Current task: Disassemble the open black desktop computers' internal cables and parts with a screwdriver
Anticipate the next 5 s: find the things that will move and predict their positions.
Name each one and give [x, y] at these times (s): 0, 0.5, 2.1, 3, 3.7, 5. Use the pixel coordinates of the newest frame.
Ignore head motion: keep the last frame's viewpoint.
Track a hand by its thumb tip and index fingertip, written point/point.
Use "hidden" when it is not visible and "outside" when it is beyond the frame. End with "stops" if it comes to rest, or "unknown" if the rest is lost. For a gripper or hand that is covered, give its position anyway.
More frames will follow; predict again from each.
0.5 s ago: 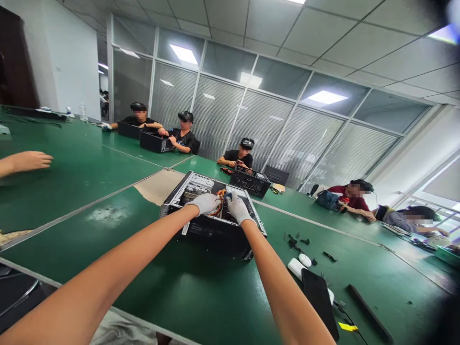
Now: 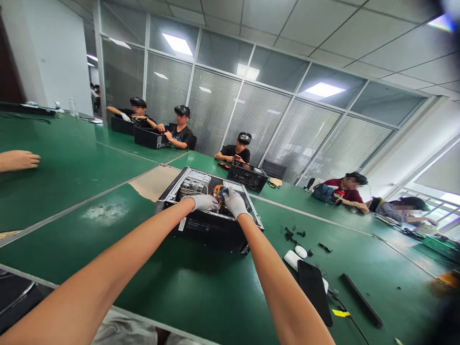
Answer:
left hand: [214, 207]/[215, 212] [208, 203]/[205, 202] [212, 192]/[211, 198] [218, 191]/[217, 188] [211, 191]/[217, 186] [212, 195]/[211, 194]
right hand: [225, 194]/[225, 192] [221, 199]/[217, 196] [216, 193]/[215, 192] [220, 191]/[218, 190] [219, 197]/[216, 196] [217, 197]/[214, 195]

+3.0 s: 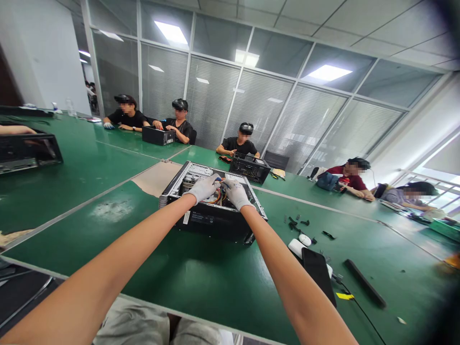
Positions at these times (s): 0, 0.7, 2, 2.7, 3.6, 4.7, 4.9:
left hand: [220, 183]/[220, 181] [214, 184]/[219, 179] [215, 188]/[214, 187] [210, 193]/[210, 194] [217, 191]/[213, 192] [218, 188]/[213, 190] [219, 187]/[214, 188]

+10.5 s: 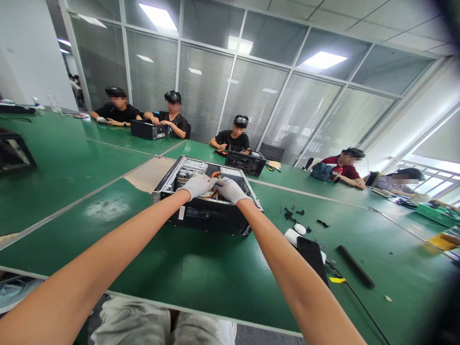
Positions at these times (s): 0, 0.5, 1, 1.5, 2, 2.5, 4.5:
left hand: [217, 183]/[211, 185] [217, 185]/[213, 184] [215, 187]/[215, 183] [210, 186]/[212, 183] [212, 182]/[216, 173] [213, 183]/[217, 180] [214, 180]/[209, 186]

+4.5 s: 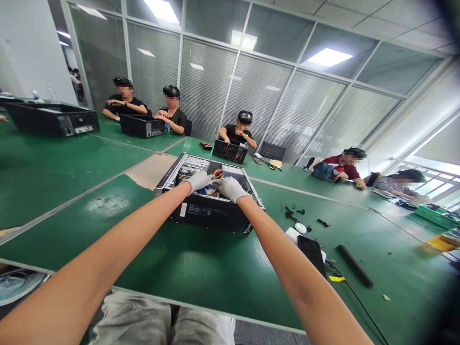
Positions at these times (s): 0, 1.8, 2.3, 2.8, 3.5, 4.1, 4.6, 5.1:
open black desktop computer case with orange wires: [210, 195] [210, 195] [210, 195] [210, 195] [211, 196] [210, 176] [210, 169] [210, 168]
left hand: [215, 177]/[210, 184] [216, 181]/[213, 177] [214, 185]/[211, 186] [217, 178]/[213, 174] [211, 209]/[198, 207] [210, 187]/[202, 183] [211, 178]/[203, 176] [213, 188]/[211, 186]
right hand: [214, 185]/[215, 185] [216, 185]/[215, 183] [215, 185]/[214, 182] [220, 175]/[219, 173] [214, 202]/[214, 199] [212, 179]/[213, 183] unknown

